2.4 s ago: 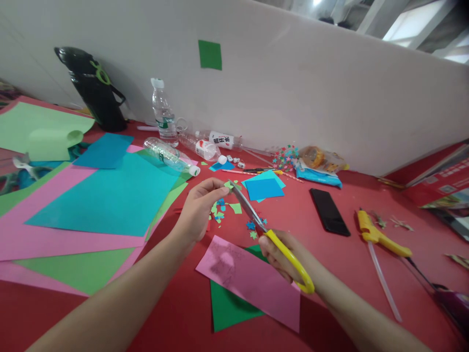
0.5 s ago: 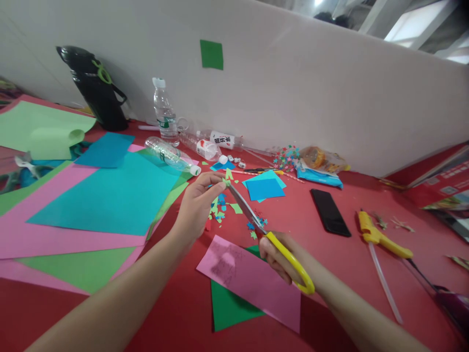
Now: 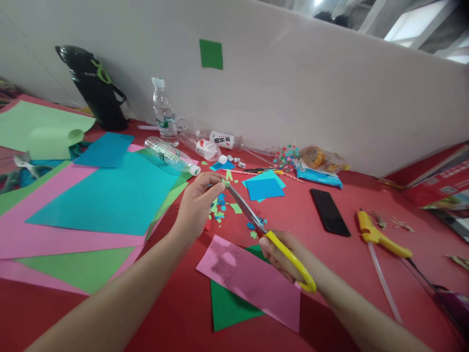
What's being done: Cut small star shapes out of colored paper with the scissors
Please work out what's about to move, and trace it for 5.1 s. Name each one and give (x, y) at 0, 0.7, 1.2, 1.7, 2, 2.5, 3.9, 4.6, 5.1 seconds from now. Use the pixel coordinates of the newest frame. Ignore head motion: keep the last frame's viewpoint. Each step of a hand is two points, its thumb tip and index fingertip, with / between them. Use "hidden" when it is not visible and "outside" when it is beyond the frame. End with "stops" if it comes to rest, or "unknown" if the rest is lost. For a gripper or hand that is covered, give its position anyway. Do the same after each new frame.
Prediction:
yellow-handled scissors: (269, 235) (269, 234) (268, 236) (267, 237) (269, 237) (270, 232) (270, 215) (286, 207) (279, 212)
small light green paper scrap: (228, 178) (224, 179) (224, 182) (225, 183) (228, 184) (231, 188) hidden hidden hidden
left hand: (224, 184)/(225, 188) (224, 186)/(223, 187) (227, 187)/(226, 190) (228, 188)/(226, 191) (230, 190)/(228, 193) (232, 192)/(228, 197) (224, 197)/(224, 190) (236, 209)/(235, 204) (236, 214)/(233, 211)
right hand: (251, 239)/(268, 254) (257, 237)/(266, 255) (255, 238)/(261, 259) (253, 240)/(261, 258) (254, 239)/(263, 258) (257, 230)/(267, 249) (264, 221)/(274, 227) (271, 207)/(277, 218) (267, 214)/(273, 223)

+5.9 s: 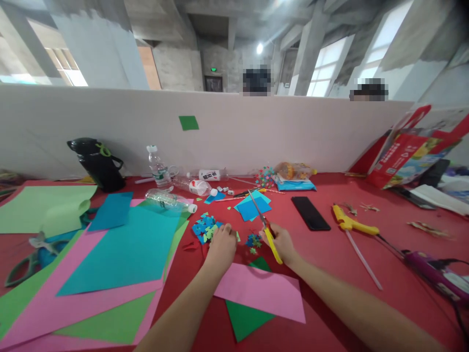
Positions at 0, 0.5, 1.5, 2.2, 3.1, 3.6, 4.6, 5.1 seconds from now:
yellow-handled scissors: (266, 230) (265, 229) (266, 236) (273, 234) (273, 235) (279, 224) (271, 240) (269, 251)
light green paper wedge: (237, 237) (237, 237) (249, 243) (255, 240) (258, 247) (261, 233) (234, 223) (228, 220)
left hand: (235, 237)/(235, 238) (233, 239)/(236, 235) (255, 248)/(249, 236) (255, 242)/(256, 248) (261, 247)/(260, 255) (262, 236)/(256, 244) (237, 226)/(234, 235) (230, 223)/(228, 230)
right hand: (261, 232)/(265, 237) (260, 231)/(265, 236) (257, 246)/(262, 252) (262, 241)/(267, 250) (259, 242)/(262, 248) (262, 231)/(270, 239) (261, 252)/(274, 257) (261, 259)/(276, 265)

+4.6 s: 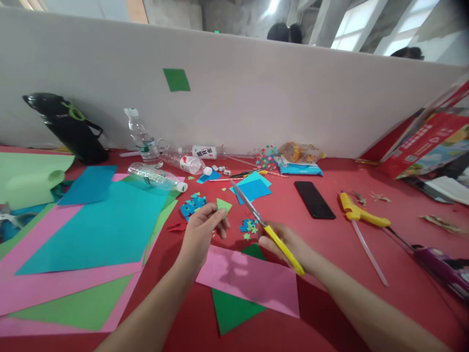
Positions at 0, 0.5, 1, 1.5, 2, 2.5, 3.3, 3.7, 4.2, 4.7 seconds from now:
yellow-handled scissors: (267, 228) (264, 241) stops
left hand: (227, 209)/(223, 220) (219, 206)/(217, 214) (221, 207)/(219, 214) (221, 207)/(219, 215) (220, 207)/(216, 215) (220, 207)/(215, 215) (220, 207)/(215, 216) (219, 208)/(214, 217) (216, 205)/(214, 211) (217, 206)/(214, 213)
right hand: (254, 241)/(268, 247) (253, 249)/(270, 257) (250, 252)/(268, 259) (250, 251)/(268, 258) (250, 250)/(268, 258) (250, 249)/(266, 258) (249, 251)/(265, 258) (249, 249)/(268, 257) (252, 250)/(265, 261) (251, 253)/(264, 261)

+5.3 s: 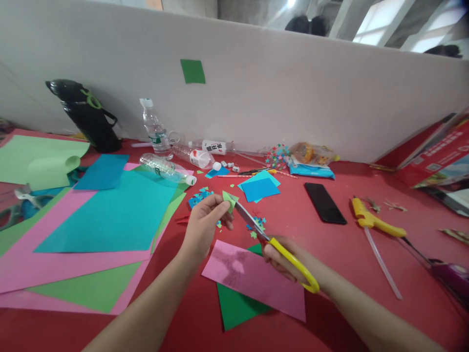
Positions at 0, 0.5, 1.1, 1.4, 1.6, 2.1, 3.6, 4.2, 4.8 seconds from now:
yellow-handled scissors: (272, 242) (271, 246) (269, 246) (269, 245) (268, 242) (277, 232) (280, 227) (268, 243) (268, 244)
light green paper wedge: (229, 200) (230, 202) (230, 202) (230, 202) (229, 203) (264, 252) (244, 213) (220, 197) (224, 199)
left hand: (230, 201)/(227, 212) (231, 203)/(229, 216) (231, 203)/(230, 216) (231, 203)/(230, 215) (231, 204)/(230, 215) (260, 253)/(255, 259) (246, 214)/(242, 222) (223, 200)/(222, 208) (225, 201)/(226, 208)
right hand: (258, 249)/(268, 261) (256, 252)/(267, 266) (258, 255)/(268, 268) (254, 249)/(267, 263) (254, 247)/(267, 261) (260, 244)/(271, 252) (265, 236)/(277, 251) (257, 256)/(273, 262) (256, 255)/(271, 265)

